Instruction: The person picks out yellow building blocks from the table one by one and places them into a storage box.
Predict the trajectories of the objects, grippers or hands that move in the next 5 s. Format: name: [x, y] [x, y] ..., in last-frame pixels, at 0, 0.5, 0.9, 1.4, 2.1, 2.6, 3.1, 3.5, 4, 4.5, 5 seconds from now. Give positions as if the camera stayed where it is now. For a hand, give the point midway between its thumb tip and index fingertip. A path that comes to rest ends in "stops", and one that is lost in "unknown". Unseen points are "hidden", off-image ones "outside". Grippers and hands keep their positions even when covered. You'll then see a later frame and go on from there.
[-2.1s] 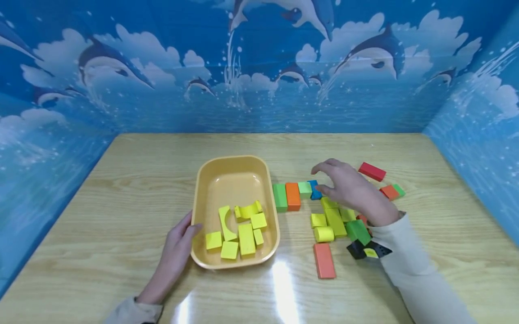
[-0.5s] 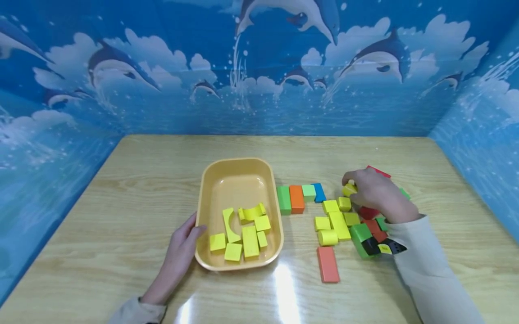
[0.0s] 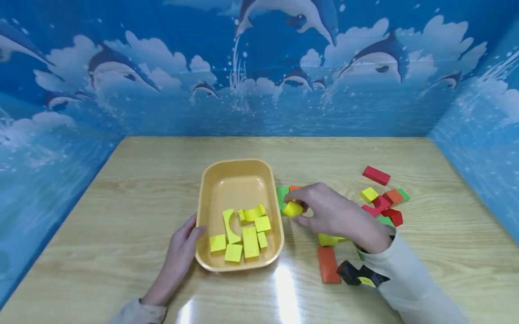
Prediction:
small yellow cylinder block: [293, 209] [247, 221] [230, 223] stops
flat yellow rectangular block: [339, 225] [339, 225] [339, 225] [339, 225] [339, 225] [339, 227] [332, 219] [289, 208] [261, 209] [240, 212] [238, 220]
right hand: [289, 212] [243, 225] [239, 223] [260, 202] [324, 218] [334, 235] [327, 228] [284, 220] [253, 214] [237, 222] [235, 225]

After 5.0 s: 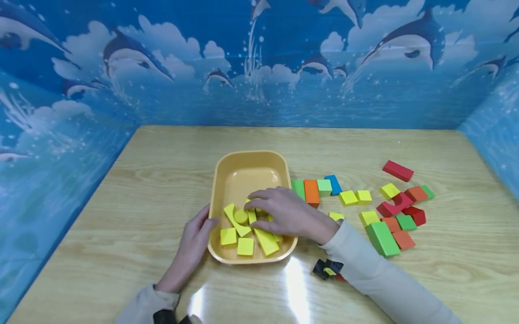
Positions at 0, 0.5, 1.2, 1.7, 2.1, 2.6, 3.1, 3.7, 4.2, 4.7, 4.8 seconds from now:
orange rectangular block: [311, 192] [311, 192] [311, 192] [311, 192] [312, 196] [310, 197] [309, 196] [306, 195] [309, 184] [297, 172] [293, 174]
right hand: [248, 218] [248, 220] [254, 207] [296, 182] [299, 195] [301, 197] [299, 196] [298, 196] [301, 185] [288, 173] [284, 174]

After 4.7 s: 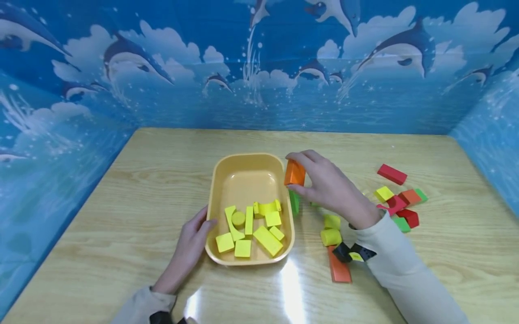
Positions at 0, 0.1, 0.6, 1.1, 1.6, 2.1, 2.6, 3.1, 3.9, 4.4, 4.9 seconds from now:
orange rectangular block: [295, 173] [291, 174] [301, 174] [309, 194] [316, 193] stops
yellow cube block: hidden hidden hidden hidden [342, 201] [341, 191] [281, 178] [266, 199] [271, 195] stops
yellow cube block: [384, 193] [384, 193] [384, 193] [384, 193] [384, 193] [384, 193] [384, 193] [384, 193] hidden hidden [372, 189]
right hand: [286, 175] [282, 175] [292, 177] [303, 193] [345, 202] [341, 193] [277, 177] [264, 200] [343, 177] unknown

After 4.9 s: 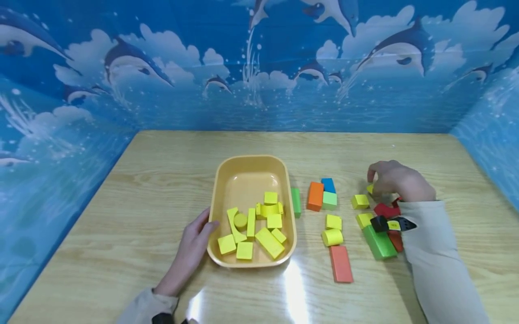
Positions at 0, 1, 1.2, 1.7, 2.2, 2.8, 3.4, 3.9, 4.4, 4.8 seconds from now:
yellow cube block: [372, 189] [275, 207] stops
yellow cylinder block: [331, 239] [331, 239] [331, 239] [331, 239] [334, 233] [325, 233] [328, 283] [318, 267] [308, 250] [284, 223]
right hand: [374, 191] [268, 210] [268, 211] [283, 207] [322, 238] [320, 231] [313, 258] outside [301, 261] [280, 226]

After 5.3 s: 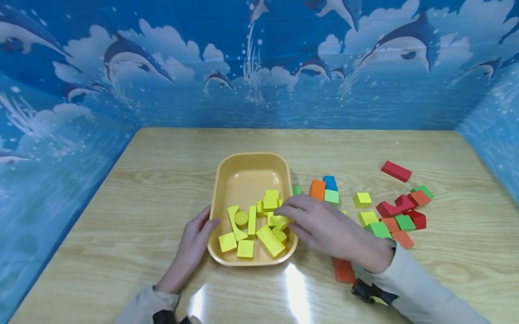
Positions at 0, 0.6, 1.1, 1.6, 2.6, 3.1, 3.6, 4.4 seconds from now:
yellow cube block: [339, 216] [339, 216] [336, 217] [295, 204] [260, 215] stops
yellow cube block: [362, 200] [362, 200] [362, 200] [362, 200] [362, 200] [360, 202] [310, 178] [258, 202]
right hand: [284, 219] [337, 209] [337, 221] [304, 212] [334, 186] [353, 198] [302, 184] [254, 219]

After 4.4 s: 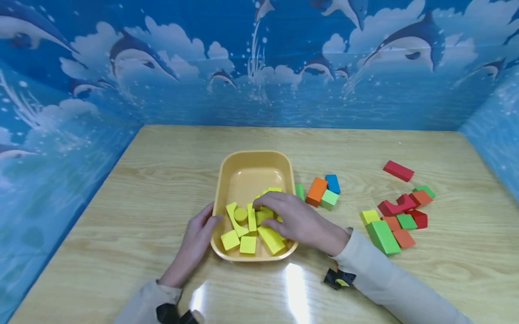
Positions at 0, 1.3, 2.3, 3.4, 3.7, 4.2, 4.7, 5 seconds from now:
yellow cube block: [370, 217] [367, 218] [274, 208] [260, 209] [261, 210] [261, 209] [262, 215] [262, 215]
right hand: [257, 216] [355, 208] [267, 214] [262, 214] [262, 215] [263, 207] stops

